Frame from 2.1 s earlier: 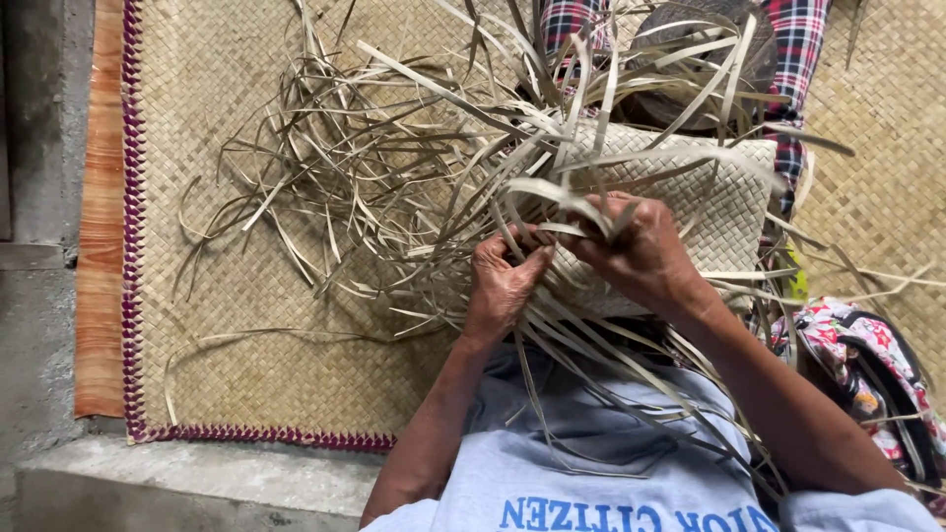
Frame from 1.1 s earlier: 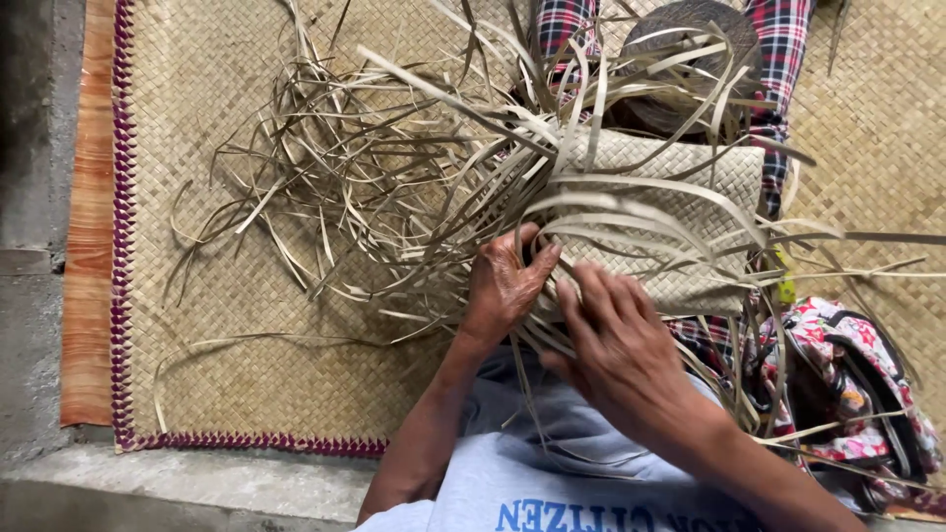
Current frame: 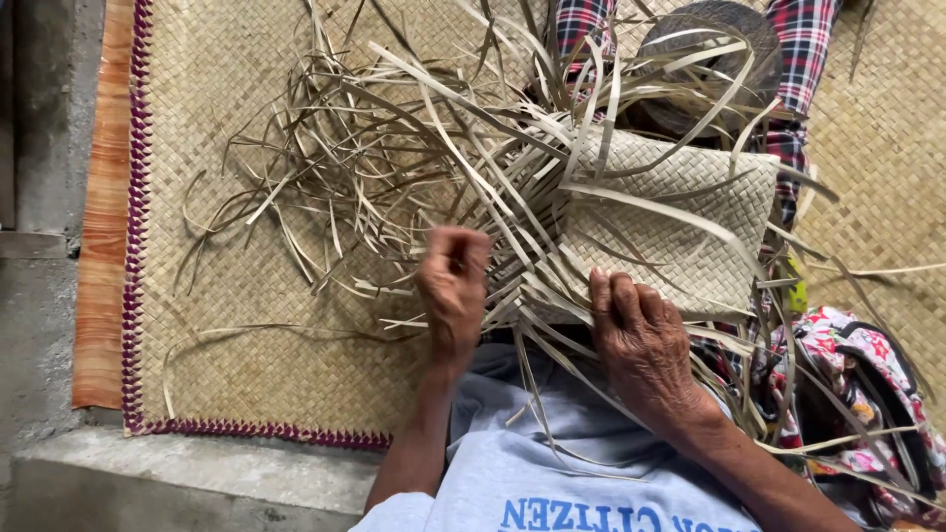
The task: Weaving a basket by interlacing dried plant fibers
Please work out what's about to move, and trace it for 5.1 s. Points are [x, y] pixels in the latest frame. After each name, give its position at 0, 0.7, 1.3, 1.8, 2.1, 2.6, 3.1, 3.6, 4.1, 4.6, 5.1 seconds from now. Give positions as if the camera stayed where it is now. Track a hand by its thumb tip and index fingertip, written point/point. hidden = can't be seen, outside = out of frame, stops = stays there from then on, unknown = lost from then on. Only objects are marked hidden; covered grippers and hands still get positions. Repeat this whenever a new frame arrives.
partly woven fiber basket: [650, 229] [654, 223] [652, 218] [653, 219] [662, 226] [649, 232] [649, 230] [650, 236] [651, 235] [663, 234] [682, 223]
left hand: [484, 235]/[483, 237] [568, 252]/[567, 261] [568, 240]/[546, 253] [574, 244]/[569, 237] [574, 256]/[573, 256] [570, 261]/[560, 260] [562, 258]/[552, 250] [585, 255]/[542, 229] [580, 257]/[487, 211] [579, 251]/[584, 243] [576, 245]/[570, 252]
right hand: [598, 306]/[592, 267] [603, 311]/[594, 273] [606, 312]/[594, 273] [646, 322]/[627, 292] [742, 414]/[730, 367] [740, 422]/[714, 387] [572, 256]/[556, 244] [594, 211]/[604, 207] outside/[922, 156] [717, 384]/[664, 393] [438, 465]/[427, 448]

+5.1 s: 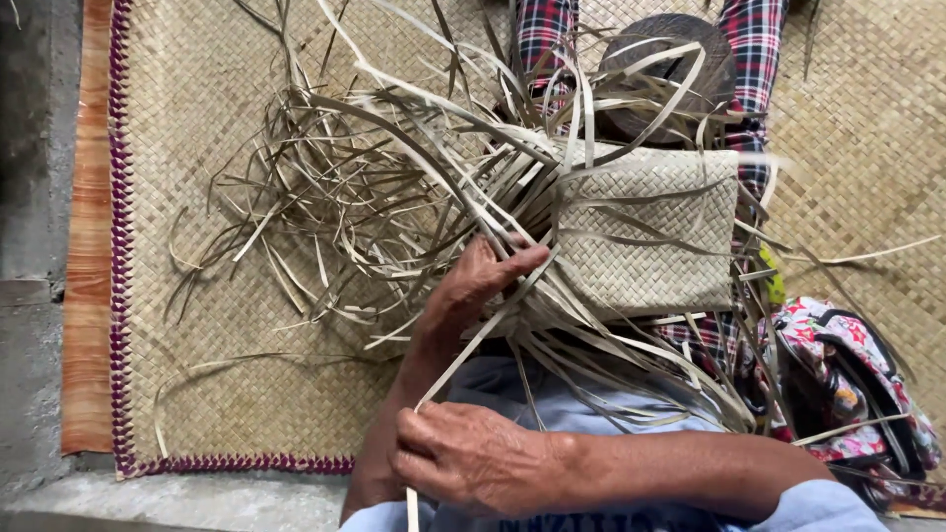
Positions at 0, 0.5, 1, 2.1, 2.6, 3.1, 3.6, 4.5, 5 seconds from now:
partly woven fiber basket: [633, 232] [637, 240] [623, 232] [616, 229] [614, 229] [618, 238] [612, 242] stops
left hand: [540, 259]/[536, 266] [562, 270]/[554, 271] [539, 288]/[537, 259] [517, 276]/[511, 289] [517, 281]/[512, 299] [513, 291]/[515, 304] [513, 287]/[508, 314] [507, 297]/[518, 293] [508, 286]/[518, 289]
right hand: [415, 480]/[402, 464] [403, 483]/[396, 471] [451, 428]/[427, 392] [547, 320]/[562, 267] [551, 323]/[565, 269] [717, 322]/[705, 303] [871, 510]/[820, 416] [546, 354]/[548, 355] [537, 296]/[549, 303]

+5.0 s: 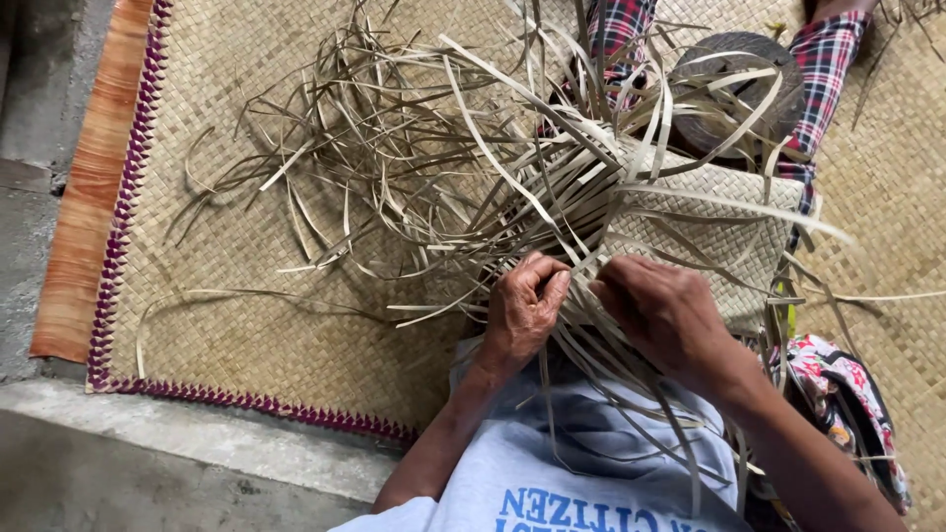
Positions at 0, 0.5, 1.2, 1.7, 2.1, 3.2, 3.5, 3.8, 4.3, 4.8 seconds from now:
left hand: [565, 272]/[572, 277] [564, 268]/[568, 274] [564, 270]/[563, 282] [572, 274]/[573, 278] [571, 271]/[571, 274] [569, 263]/[574, 262] [577, 272]/[575, 267] [569, 260]/[572, 253] [573, 269]/[580, 267] [583, 272]/[583, 281]
right hand: [598, 288]/[607, 296] [602, 313]/[597, 319] [596, 196]/[559, 202] [576, 234]/[579, 233] [603, 202]/[577, 238] [602, 298]/[598, 299] [571, 245]/[570, 253] [618, 276]/[588, 201] [569, 238]/[584, 243] [576, 232]/[578, 241]

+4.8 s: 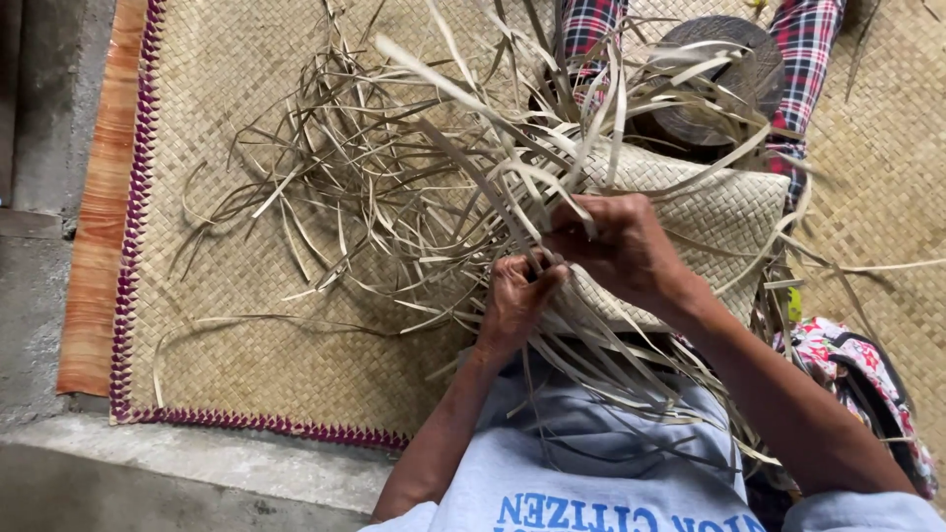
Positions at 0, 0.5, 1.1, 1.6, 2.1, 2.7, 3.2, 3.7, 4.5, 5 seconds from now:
partly woven fiber basket: [665, 244] [660, 241] [658, 242] [665, 243] [660, 239] [662, 243] [659, 246] [657, 245] [646, 249] [647, 238]
left hand: [564, 274]/[565, 282] [561, 263]/[566, 273] [561, 262]/[566, 267] [571, 263]/[575, 274] [564, 257]/[555, 236] [569, 254]/[562, 254] [569, 259]/[556, 251] [575, 265]/[536, 241] [582, 272]/[562, 274] [570, 261]/[542, 258]
right hand: [547, 237]/[550, 246] [602, 314]/[600, 310] [583, 286]/[597, 273] [569, 248]/[587, 263] [598, 260]/[618, 266] [629, 323]/[635, 314] unknown

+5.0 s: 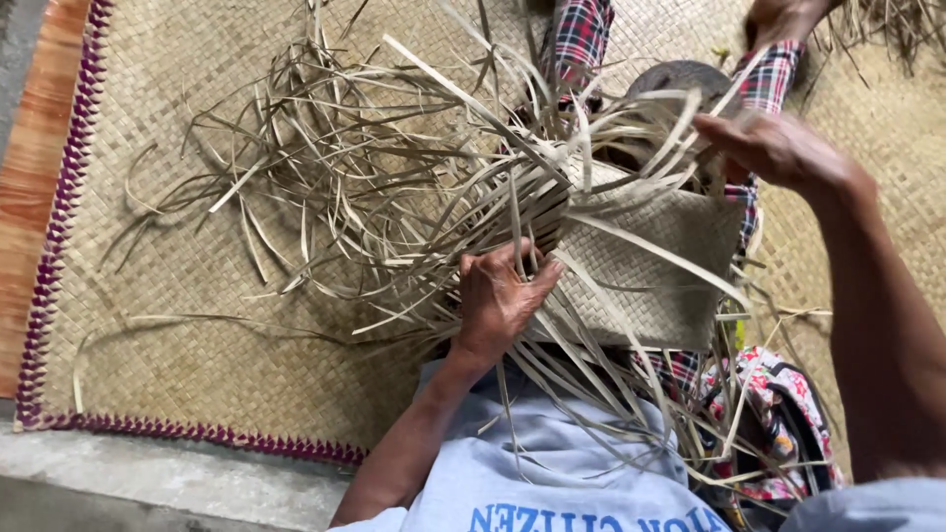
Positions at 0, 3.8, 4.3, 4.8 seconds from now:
left hand: [568, 268]/[540, 263] [519, 470]/[595, 370] [161, 369]/[173, 361] [255, 303]/[256, 335]
right hand: [714, 111]/[719, 160] outside [752, 286]/[709, 240] [586, 326]/[595, 262]

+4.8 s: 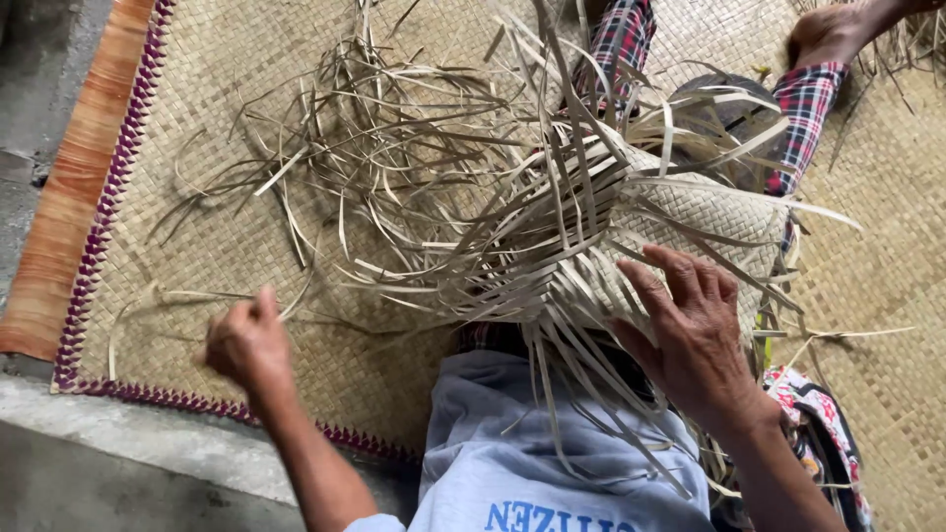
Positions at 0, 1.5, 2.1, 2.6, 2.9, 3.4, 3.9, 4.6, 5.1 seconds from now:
partly woven fiber basket: [673, 259] [665, 252] [642, 260] [629, 253] [647, 251] [661, 246] [649, 251] [567, 271] [585, 262]
left hand: [270, 287]/[269, 319] [559, 263]/[567, 262] [542, 281]/[549, 281] [531, 276]/[534, 272] [554, 269]/[561, 272] [571, 269]/[576, 266] [548, 273]/[550, 270] [465, 285]/[465, 280] [489, 286]/[488, 286]
right hand: [607, 324]/[621, 260] [689, 341]/[688, 339] [826, 457]/[831, 401] [779, 273]/[826, 242] [728, 277]/[773, 245] [738, 291]/[754, 290] [804, 278]/[868, 249] [771, 279]/[832, 246] [750, 270]/[792, 240]

